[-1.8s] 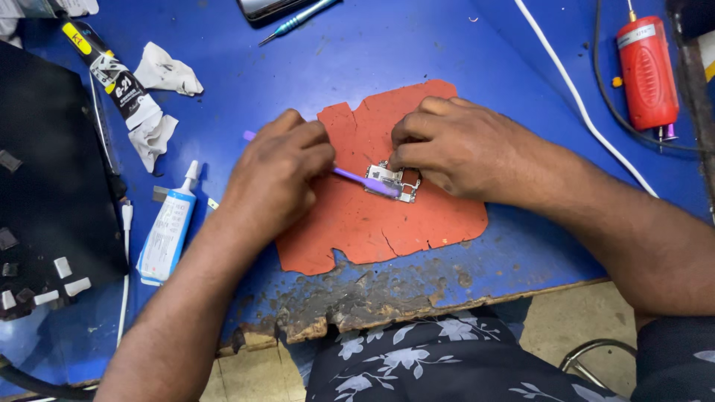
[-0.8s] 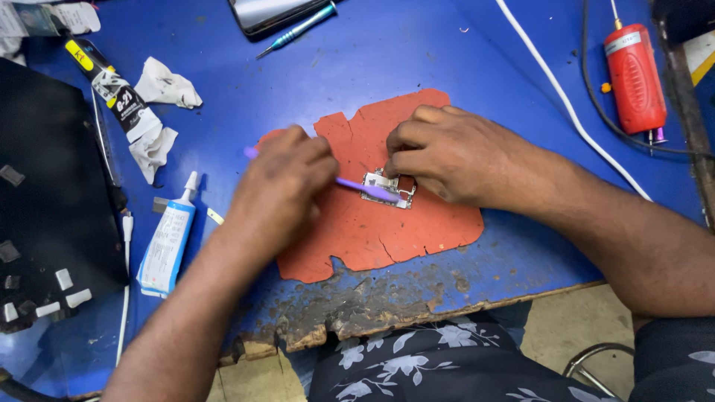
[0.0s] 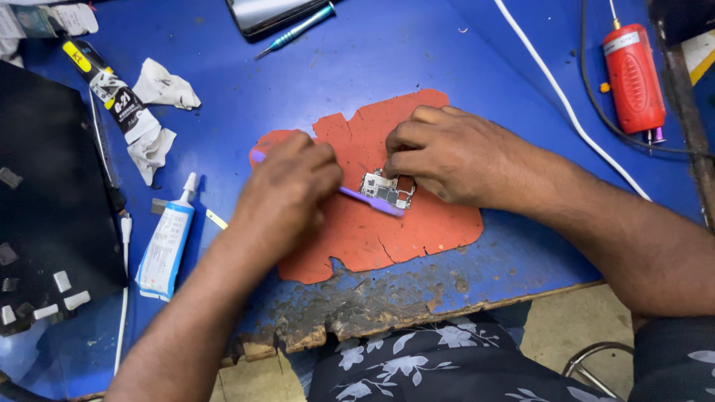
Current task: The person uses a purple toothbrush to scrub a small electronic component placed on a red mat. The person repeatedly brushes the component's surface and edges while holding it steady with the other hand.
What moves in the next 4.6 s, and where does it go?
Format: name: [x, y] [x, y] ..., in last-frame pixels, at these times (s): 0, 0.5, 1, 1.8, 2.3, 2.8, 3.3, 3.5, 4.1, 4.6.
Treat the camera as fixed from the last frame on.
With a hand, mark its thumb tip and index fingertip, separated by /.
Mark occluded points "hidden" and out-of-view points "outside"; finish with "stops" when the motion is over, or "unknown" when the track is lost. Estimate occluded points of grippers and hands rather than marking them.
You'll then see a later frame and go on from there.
purple toothbrush: [338, 189] [344, 190] [332, 181] [348, 183] [349, 182] [330, 175] [348, 195] [329, 178] [326, 178] [310, 165]
left hand: [312, 195]/[328, 187] [319, 191]/[329, 188] [312, 190]/[320, 183] [323, 190]/[338, 182] [327, 187]/[340, 180] [318, 194]/[327, 175] [325, 194]/[336, 189] [308, 186]/[320, 180] [309, 194]/[321, 180] [288, 170]/[304, 164]

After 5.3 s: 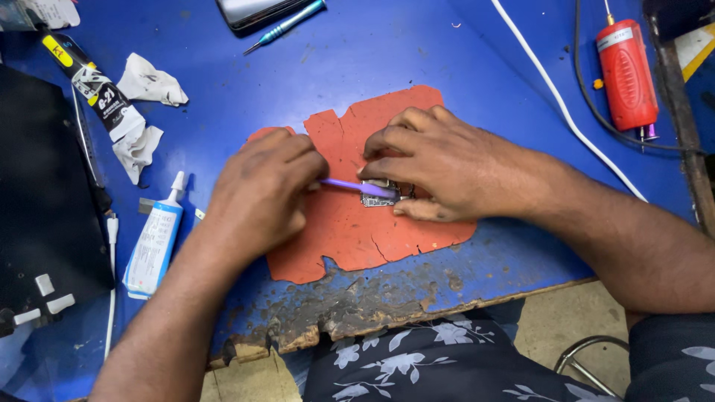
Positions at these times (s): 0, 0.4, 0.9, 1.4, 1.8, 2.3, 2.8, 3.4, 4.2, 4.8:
purple toothbrush: [324, 181] [340, 186] [352, 190] [341, 183] [343, 185] [348, 188] [334, 181] [335, 180] [338, 182] [343, 187]
left hand: [298, 187]/[318, 177] [304, 206]/[331, 185] [314, 205]/[334, 189] [311, 203]/[335, 183] [313, 206]/[336, 185] [312, 208]/[329, 195] [307, 206]/[325, 182] [308, 204]/[324, 186] [310, 212]/[333, 187] [313, 216]/[331, 194]
right hand: [404, 218]/[367, 173] [412, 222]/[370, 177] [423, 221]/[378, 179] [413, 152]/[425, 130] stops

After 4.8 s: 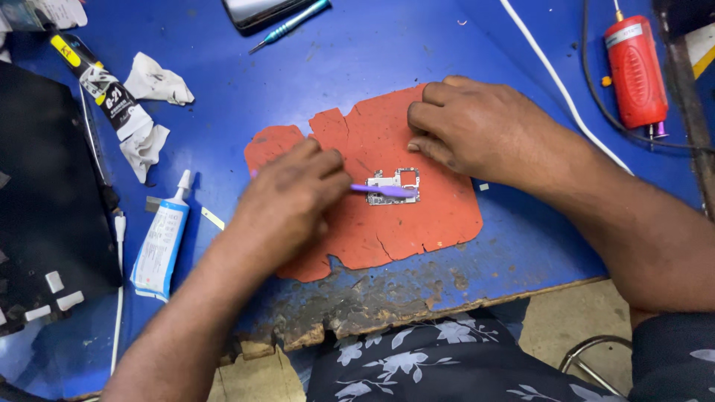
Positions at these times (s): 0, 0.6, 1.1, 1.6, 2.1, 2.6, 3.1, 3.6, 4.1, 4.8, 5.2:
purple toothbrush: [347, 186] [338, 188] [337, 191] [328, 184] [340, 183] [309, 155] [361, 191] [403, 159] [441, 150] [438, 154] [444, 146]
left hand: [318, 215]/[336, 193] [305, 209]/[328, 185] [303, 209]/[322, 191] [308, 198]/[325, 182] [323, 198]/[334, 185] [280, 174]/[290, 161] [371, 210]/[371, 196] [373, 190]/[362, 150] [382, 212]/[376, 175] [374, 218]/[373, 177] [374, 217]/[373, 181]
right hand: [415, 149]/[428, 129] [416, 150]/[428, 131] [415, 150]/[425, 132] [416, 149]/[428, 130] [416, 150]/[427, 130] [415, 150]/[419, 130] [386, 216]/[362, 163] [438, 167]/[415, 150] [463, 151]/[451, 136] [449, 167]/[433, 156] [462, 156]/[451, 145]

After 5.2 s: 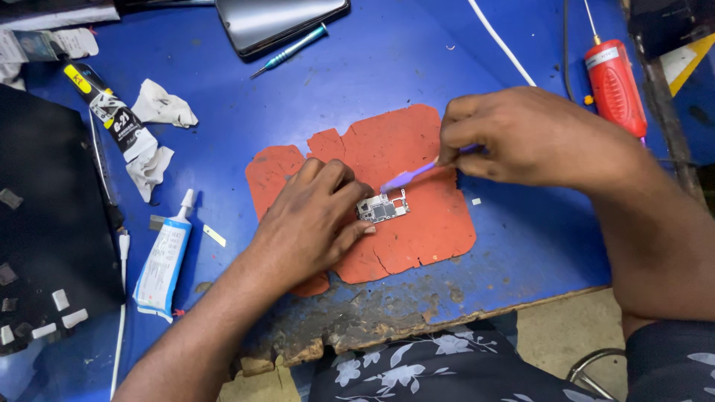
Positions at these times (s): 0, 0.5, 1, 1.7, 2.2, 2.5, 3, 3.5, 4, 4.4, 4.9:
purple toothbrush: [437, 163] [413, 188] [422, 187] [413, 196] [427, 182] [428, 182] [411, 194] [416, 192] [411, 185] [401, 196] [425, 179]
right hand: [454, 173]/[443, 163] [437, 195]/[427, 185] [439, 198]/[423, 187] [432, 201]/[421, 185] [445, 194]/[430, 185] [443, 197]/[429, 188] [433, 199]/[417, 188] [431, 203]/[414, 191] [437, 196]/[423, 187] [428, 202]/[415, 191] [433, 192]/[422, 185]

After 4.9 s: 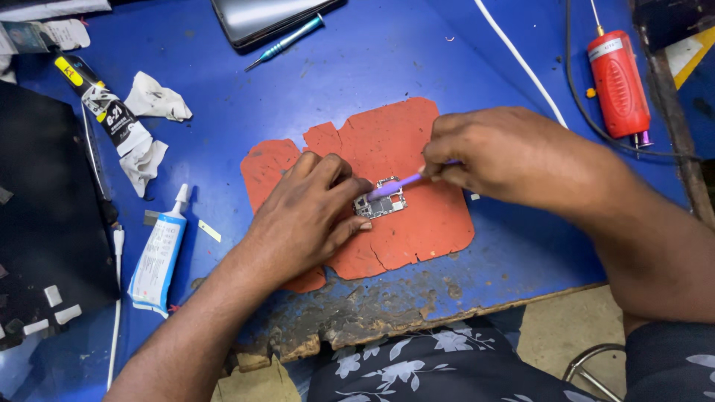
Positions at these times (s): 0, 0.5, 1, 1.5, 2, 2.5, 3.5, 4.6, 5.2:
purple toothbrush: [422, 175] [399, 195] [426, 180] [400, 198] [420, 174] [401, 197] [409, 199] [417, 189] [406, 198]
left hand: [367, 232]/[367, 192] [367, 230]/[368, 189] [365, 233]/[367, 192] [367, 231]/[368, 190] [366, 232]/[366, 190] [367, 231]/[367, 191] [364, 241]/[371, 189] [353, 239]/[366, 193] [353, 238]/[366, 193]
right hand: [431, 188]/[420, 181] [430, 199]/[412, 188] [440, 195]/[426, 182] [435, 199]/[420, 189] [431, 182]/[422, 177] [433, 202]/[418, 190] [434, 205]/[423, 192] stops

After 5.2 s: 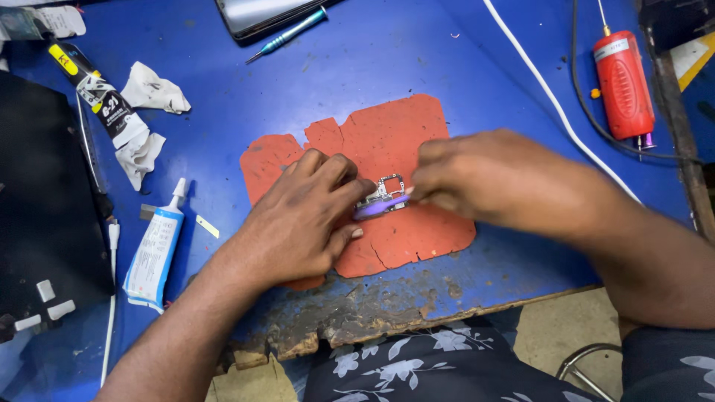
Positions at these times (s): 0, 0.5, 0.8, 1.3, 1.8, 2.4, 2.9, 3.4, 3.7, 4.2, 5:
purple toothbrush: [410, 197] [418, 187] [425, 186] [403, 203] [419, 191] [424, 188] [401, 205] [425, 187] [424, 189] [409, 196] [415, 196]

